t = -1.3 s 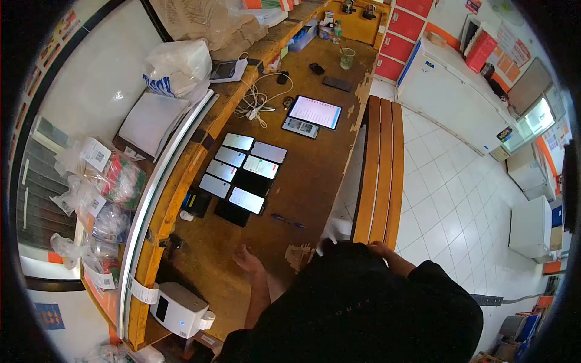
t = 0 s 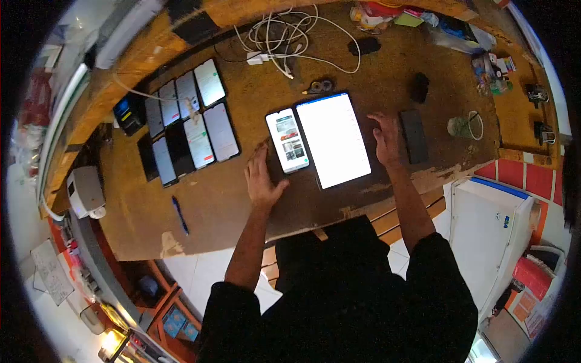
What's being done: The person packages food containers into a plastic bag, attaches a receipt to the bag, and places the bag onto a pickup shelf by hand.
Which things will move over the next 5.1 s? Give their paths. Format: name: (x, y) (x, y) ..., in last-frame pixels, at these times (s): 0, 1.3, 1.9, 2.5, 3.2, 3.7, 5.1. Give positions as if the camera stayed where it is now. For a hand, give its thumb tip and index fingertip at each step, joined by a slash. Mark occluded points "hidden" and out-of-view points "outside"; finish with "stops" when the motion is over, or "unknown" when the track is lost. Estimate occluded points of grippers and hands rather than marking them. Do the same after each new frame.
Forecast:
left hand: (290, 176)/(263, 146) (282, 194)/(262, 169) (294, 213)/(280, 185) (301, 172)/(297, 153) (320, 204)/(323, 177) (320, 203)/(324, 177) (320, 201)/(317, 171)
right hand: (374, 128)/(370, 117) (361, 126)/(345, 116) (355, 128)/(346, 118) (333, 142)/(327, 135) (351, 171)/(346, 172) (351, 162)/(348, 163) (356, 156)/(350, 152)

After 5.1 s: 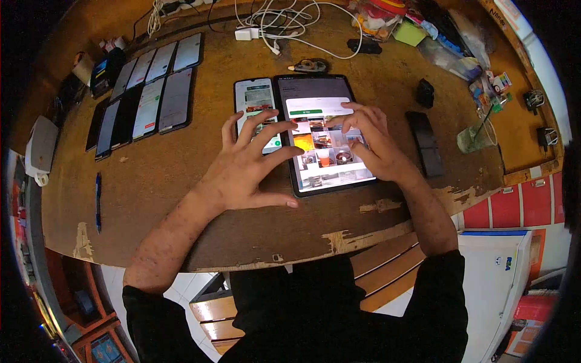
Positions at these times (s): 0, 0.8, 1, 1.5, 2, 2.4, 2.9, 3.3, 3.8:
left hand: (294, 208)/(294, 154) (296, 205)/(294, 155) (296, 205)/(295, 155) (295, 200)/(293, 150) (292, 186)/(286, 128) (278, 162)/(258, 121) (279, 183)/(267, 151) (281, 185)/(275, 144) (281, 181)/(278, 131)
right hand: (357, 143)/(348, 131) (378, 147)/(363, 136) (383, 146)/(363, 130) (345, 145)/(334, 122) (360, 124)/(347, 106) (369, 132)/(357, 125) (370, 134)/(356, 128) (357, 165)/(338, 171) (365, 147)/(346, 143)

